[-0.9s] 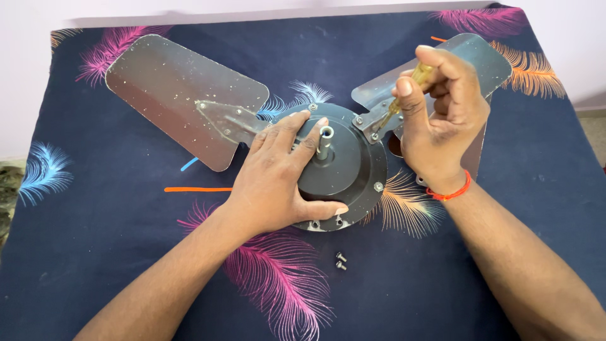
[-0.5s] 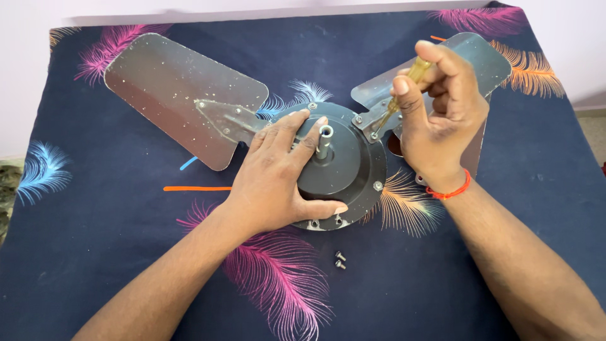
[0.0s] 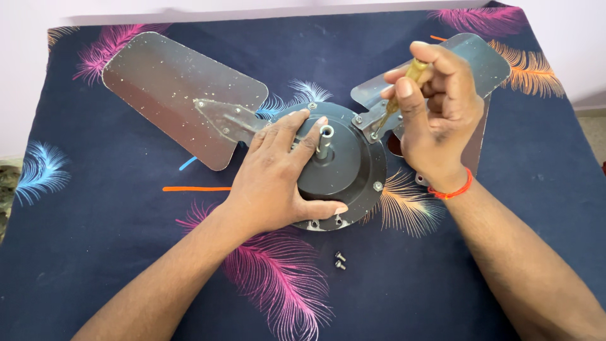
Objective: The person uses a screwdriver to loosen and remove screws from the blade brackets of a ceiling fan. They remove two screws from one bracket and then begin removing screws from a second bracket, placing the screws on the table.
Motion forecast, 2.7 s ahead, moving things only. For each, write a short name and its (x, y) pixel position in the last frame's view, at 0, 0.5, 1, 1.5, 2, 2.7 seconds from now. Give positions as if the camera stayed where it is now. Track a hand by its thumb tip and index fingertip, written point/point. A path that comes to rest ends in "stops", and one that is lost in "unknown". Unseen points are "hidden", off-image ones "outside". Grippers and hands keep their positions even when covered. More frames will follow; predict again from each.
yellow-handled screwdriver: (401, 91) (404, 93) (399, 96) (409, 93) (404, 104) (394, 92)
right hand: (401, 83)/(420, 53) (399, 81)/(420, 48) (390, 85)/(403, 60) (462, 61)/(427, 72) (431, 56)/(421, 98) (439, 56)/(406, 73)

